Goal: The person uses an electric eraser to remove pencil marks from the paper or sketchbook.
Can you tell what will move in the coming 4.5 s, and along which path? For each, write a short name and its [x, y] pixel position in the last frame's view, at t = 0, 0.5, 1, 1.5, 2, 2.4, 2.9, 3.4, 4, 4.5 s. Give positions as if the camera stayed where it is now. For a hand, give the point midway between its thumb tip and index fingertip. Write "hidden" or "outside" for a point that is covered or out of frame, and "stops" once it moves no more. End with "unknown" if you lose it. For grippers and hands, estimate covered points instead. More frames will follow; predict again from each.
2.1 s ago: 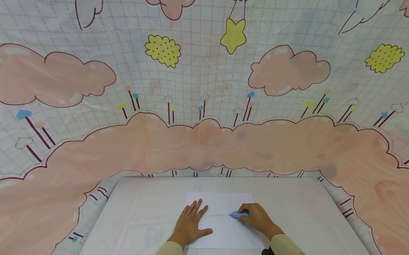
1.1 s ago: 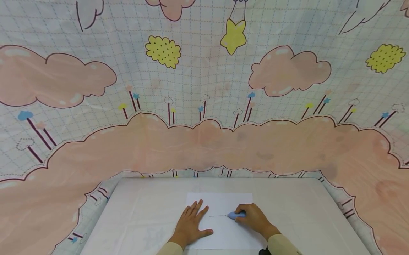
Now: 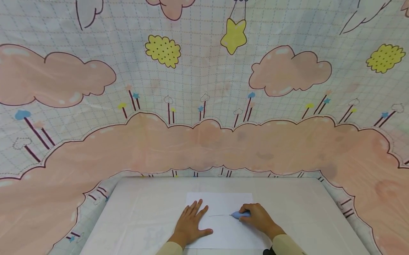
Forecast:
light blue electric eraser: [240, 215] [236, 215] [235, 216] [232, 216] [236, 215] [237, 215] [235, 215] [234, 216] [231, 216] [229, 215]
right hand: [234, 216] [230, 217] [228, 217] [227, 217] [230, 216] [231, 216] [230, 216] [228, 216] [226, 217] [224, 217]

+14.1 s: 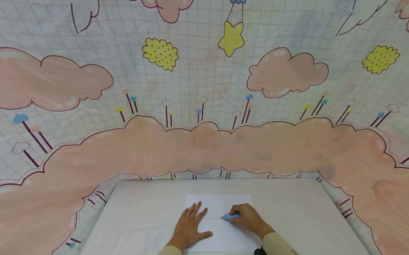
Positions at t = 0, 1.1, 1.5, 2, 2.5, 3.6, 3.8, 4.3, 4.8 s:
light blue electric eraser: [231, 217] [235, 216] [238, 217] [239, 217] [239, 217] [235, 219] [234, 219] [231, 219] [229, 218]
right hand: [225, 218] [229, 218] [232, 218] [233, 218] [233, 219] [229, 220] [228, 220] [225, 220] [223, 220]

